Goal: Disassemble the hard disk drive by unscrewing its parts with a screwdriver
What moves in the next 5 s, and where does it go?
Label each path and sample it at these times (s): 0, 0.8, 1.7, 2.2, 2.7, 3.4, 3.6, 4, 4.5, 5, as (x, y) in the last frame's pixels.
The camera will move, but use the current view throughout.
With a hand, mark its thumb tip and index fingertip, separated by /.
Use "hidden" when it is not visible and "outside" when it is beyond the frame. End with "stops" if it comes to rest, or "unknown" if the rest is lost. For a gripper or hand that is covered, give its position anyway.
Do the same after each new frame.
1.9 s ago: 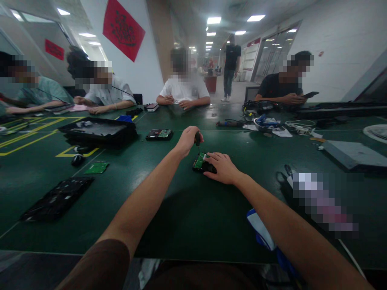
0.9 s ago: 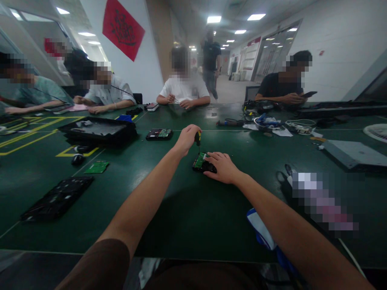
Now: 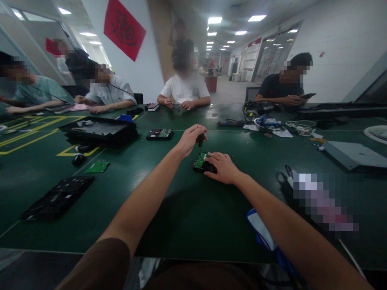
black and yellow screwdriver: (200, 141) (199, 140) (201, 141) (200, 141) (200, 141) (200, 140) (199, 140) (202, 141) (205, 142) (208, 142)
left hand: (204, 129)/(206, 131) (202, 129)/(203, 133) (205, 128)/(202, 133) (204, 127)/(203, 130) (202, 129)/(206, 134) (203, 126)/(204, 130) (201, 126)/(204, 132) (205, 124)/(205, 130) (210, 129)/(210, 135) (213, 131)/(211, 133)

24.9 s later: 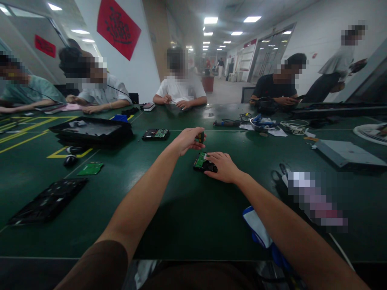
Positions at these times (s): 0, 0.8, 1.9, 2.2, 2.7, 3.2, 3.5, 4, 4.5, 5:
black and yellow screwdriver: (200, 140) (200, 139) (198, 137) (197, 137) (195, 135) (194, 135) (194, 135) (197, 136) stops
left hand: (205, 128)/(206, 135) (204, 127)/(206, 134) (201, 125)/(204, 131) (201, 126)/(204, 132) (197, 123)/(200, 130) (196, 123)/(200, 130) (197, 123)/(200, 130) (199, 123)/(202, 131) stops
right hand: (206, 172)/(205, 159) (206, 172)/(206, 159) (230, 153)/(229, 153) (230, 152)/(230, 153) (201, 161)/(201, 161) (197, 164)/(198, 166) (204, 146)/(204, 147) (216, 140)/(217, 139) (207, 172)/(207, 153) (207, 160)/(218, 151)

